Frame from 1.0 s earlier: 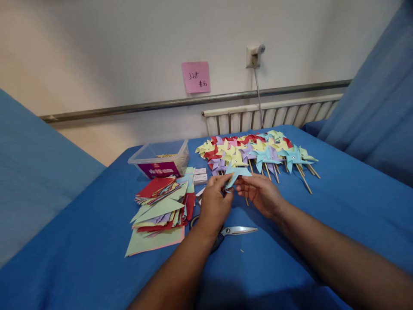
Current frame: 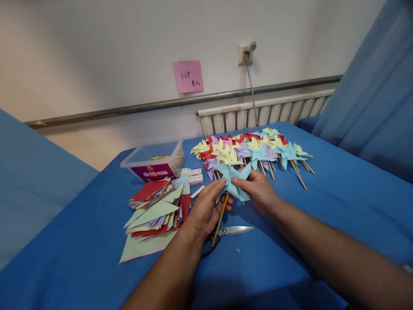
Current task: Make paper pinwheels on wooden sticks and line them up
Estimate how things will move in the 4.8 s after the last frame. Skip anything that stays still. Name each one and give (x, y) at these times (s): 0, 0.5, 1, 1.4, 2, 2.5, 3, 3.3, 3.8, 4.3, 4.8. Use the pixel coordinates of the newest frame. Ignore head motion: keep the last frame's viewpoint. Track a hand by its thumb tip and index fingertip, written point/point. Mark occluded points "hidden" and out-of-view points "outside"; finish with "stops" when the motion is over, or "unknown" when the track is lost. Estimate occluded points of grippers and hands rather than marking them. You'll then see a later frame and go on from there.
light blue paper pinwheel on a wooden stick: (232, 181) (230, 184) (233, 189) (234, 189) (236, 191) (234, 188) (232, 186) (225, 183) (225, 181) (229, 179) (230, 180)
left hand: (227, 180)/(231, 185) (229, 183)/(227, 187) (232, 185)/(231, 190) (234, 185)/(233, 189) (235, 186)/(234, 190) (237, 187)/(236, 192) (232, 184)/(230, 187) (223, 182)/(223, 181) (227, 180)/(226, 185) (235, 189)/(235, 187) (237, 190)/(232, 187)
right hand: (232, 179)/(234, 179) (239, 170)/(233, 175) (236, 175)/(235, 179) (239, 173)/(235, 181) (239, 170)/(235, 177) (236, 176)/(234, 167) (236, 174)/(236, 164) (226, 194)/(228, 169) (226, 189)/(229, 173) (232, 181)/(232, 177) (231, 180)/(233, 180)

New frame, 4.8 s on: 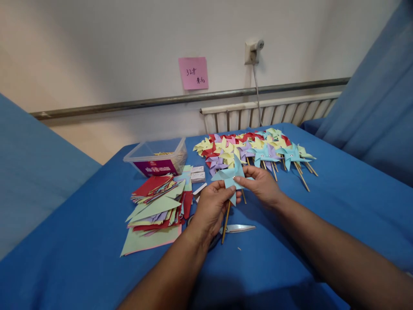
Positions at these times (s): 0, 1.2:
left hand: (240, 188)/(235, 185) (241, 188)/(229, 175)
right hand: (234, 179)/(236, 178) (239, 173)/(236, 168)

